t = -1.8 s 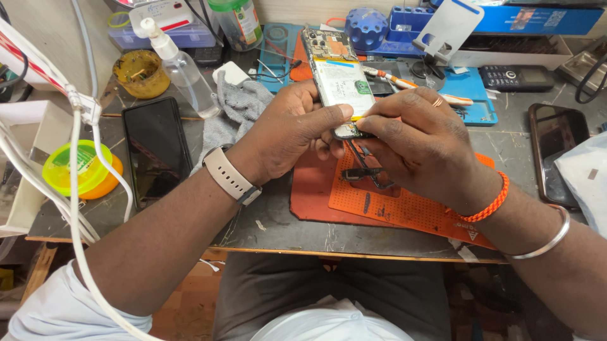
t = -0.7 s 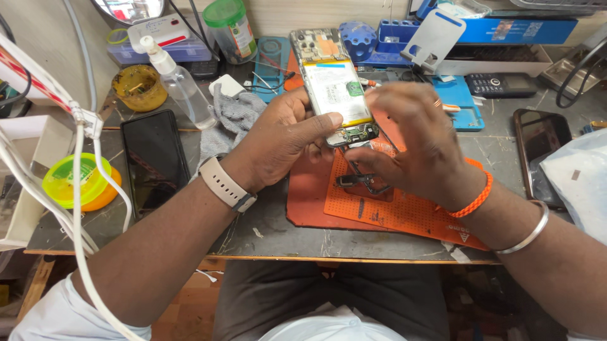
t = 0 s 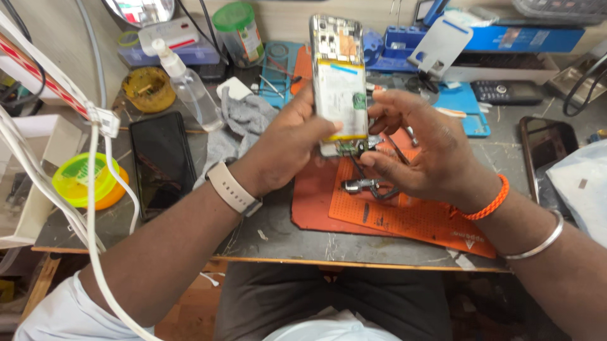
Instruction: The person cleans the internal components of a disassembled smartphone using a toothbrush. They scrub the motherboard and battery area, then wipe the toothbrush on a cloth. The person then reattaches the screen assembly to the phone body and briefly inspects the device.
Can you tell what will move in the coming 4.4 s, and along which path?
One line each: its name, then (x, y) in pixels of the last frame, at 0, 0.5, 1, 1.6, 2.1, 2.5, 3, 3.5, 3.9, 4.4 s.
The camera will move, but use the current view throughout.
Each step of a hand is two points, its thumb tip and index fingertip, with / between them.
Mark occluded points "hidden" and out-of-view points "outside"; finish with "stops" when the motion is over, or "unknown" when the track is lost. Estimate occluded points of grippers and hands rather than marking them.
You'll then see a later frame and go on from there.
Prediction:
disassembled smartphone with cracked screen: (340, 87) (320, 92) (352, 109) (363, 124) (369, 127) (369, 128) (371, 129) (362, 130) (357, 121) (370, 129)
left hand: (338, 122)/(351, 85) (313, 94)/(329, 80) (339, 124)/(356, 114) (351, 141)/(370, 126) (355, 150)/(374, 131) (356, 146)/(363, 137) (359, 148)/(367, 135) (347, 123)/(381, 116) (355, 126)/(368, 91) (373, 163)/(374, 98)
right hand: (366, 157)/(377, 96) (383, 180)/(385, 153) (392, 119)/(415, 86) (397, 118)/(422, 85) (423, 104)/(415, 101) (416, 117)/(405, 99) (397, 124)/(392, 114) (393, 123)/(385, 94) (389, 137)/(393, 66) (385, 152)/(382, 71)

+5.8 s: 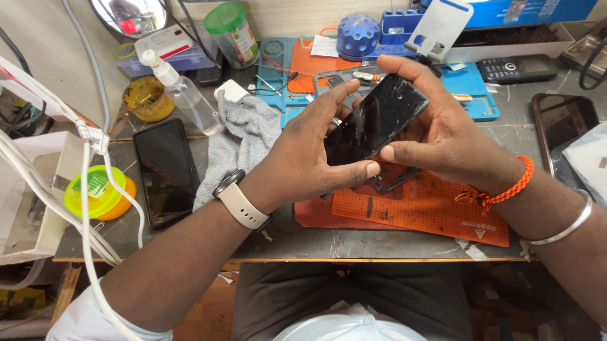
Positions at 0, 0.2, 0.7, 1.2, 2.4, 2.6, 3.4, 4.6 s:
disassembled smartphone with cracked screen: (374, 121) (376, 123) (375, 123) (376, 124) (374, 123) (374, 124) (390, 119) (400, 119)
round black-rimmed mirror: (131, 11) (131, 11) (131, 11) (131, 11) (131, 11) (131, 11) (131, 11) outside
left hand: (374, 174)/(354, 84) (374, 180)/(353, 86) (370, 179)/(349, 87) (371, 179)/(351, 87) (371, 179)/(349, 87) (371, 178)/(351, 87) (126, 9)/outside outside
right hand: (387, 153)/(382, 64) (390, 151)/(387, 59) (388, 154)/(383, 62) (390, 152)/(386, 65) (386, 155)/(382, 65) (386, 156)/(384, 64) (404, 142)/(416, 48) (411, 144)/(423, 51)

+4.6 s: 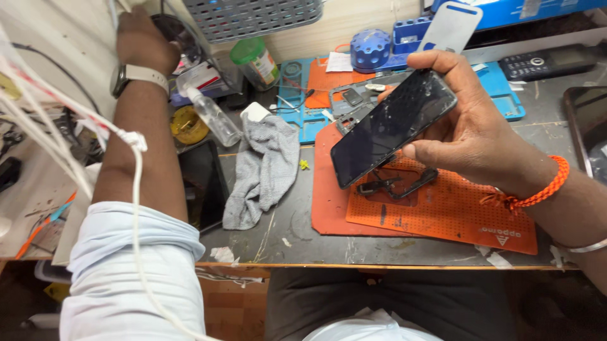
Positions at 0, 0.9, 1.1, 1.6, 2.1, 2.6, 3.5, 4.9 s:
round black-rimmed mirror: (175, 40) (274, 77) (300, 67) (302, 45) (302, 43) (303, 41) (297, 41) (294, 43)
left hand: (178, 43)/(141, 15) (251, 63)/(243, 56) (278, 58)/(275, 64) (282, 39)/(271, 23) (322, 65)/(278, 20) (325, 63)/(285, 17) (338, 85)/(306, 60) (361, 88)/(322, 26)
right hand: (406, 151)/(408, 63) (406, 151)/(404, 71) (408, 152)/(408, 68) (408, 152)/(405, 69) (404, 152)/(403, 71) (404, 151)/(402, 71) (406, 147)/(406, 69) (402, 152)/(400, 73)

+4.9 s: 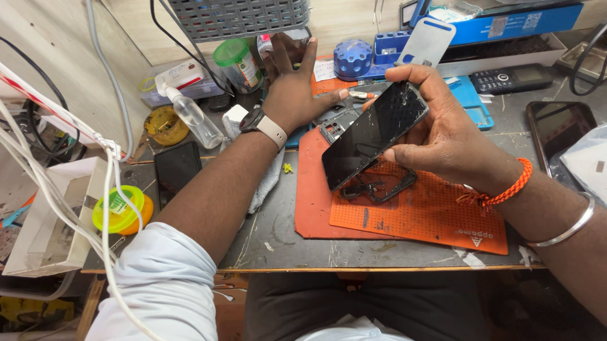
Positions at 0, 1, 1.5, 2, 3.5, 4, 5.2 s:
disassembled smartphone with cracked screen: (375, 135) (373, 101) (372, 110) (372, 113) (374, 117) stops
round black-rimmed mirror: (285, 47) (290, 45) (290, 45) (290, 45) (296, 35) (291, 44) (284, 49)
left hand: (348, 95)/(313, 33) (373, 151)/(368, 110) (374, 156)/(370, 112) (372, 161)/(367, 113) (319, 56)/(288, 26) (315, 64)/(274, 33) (330, 98)/(294, 80)
right hand: (389, 153)/(389, 78) (381, 117)/(372, 47) (385, 131)/(376, 55) (385, 135)/(373, 59) (381, 117)/(382, 51) (380, 118)/(380, 54) (380, 120)/(384, 57)

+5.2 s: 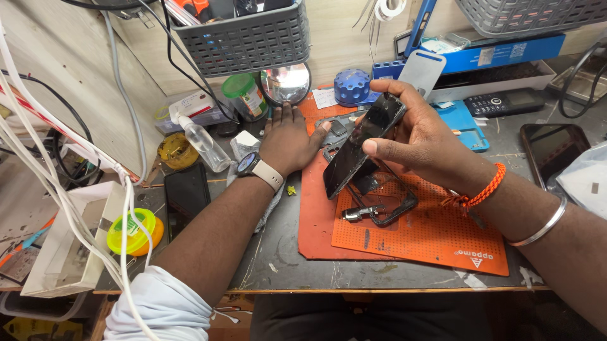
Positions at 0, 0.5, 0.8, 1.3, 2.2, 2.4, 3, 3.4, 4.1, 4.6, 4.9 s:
round black-rimmed mirror: (285, 81) (284, 81) (283, 83) (284, 81) (286, 78) (290, 79) (288, 81) (288, 81) (284, 83) (281, 84) (269, 85)
plastic jar with green lid: (246, 97) (246, 97) (246, 97) (246, 97) (246, 97) (246, 97) (251, 88) (254, 82) (319, 94) (315, 96) (315, 96)
left hand: (327, 125)/(294, 108) (327, 124)/(292, 105) (327, 123)/(291, 104) (326, 124)/(290, 101) (320, 109)/(287, 87) (309, 98)/(270, 72) (263, 88)/(249, 60) (262, 92)/(234, 60) (310, 71)/(296, 92) (263, 81)/(259, 80) (241, 79)/(240, 76)

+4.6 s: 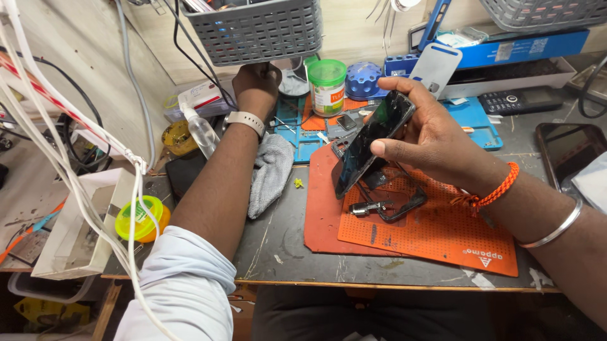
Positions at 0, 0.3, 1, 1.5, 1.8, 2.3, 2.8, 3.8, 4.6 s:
round black-rimmed mirror: (292, 76) (280, 77) (270, 78) (266, 77) (265, 75) (266, 74) (262, 80) stops
left hand: (274, 72)/(271, 71) (252, 69)/(251, 66) (289, 79)/(251, 66) (288, 87)/(242, 60) (291, 89)/(243, 62) (289, 86)/(241, 60) (288, 88)/(267, 62) (307, 111)/(281, 88) (304, 113)/(271, 95)

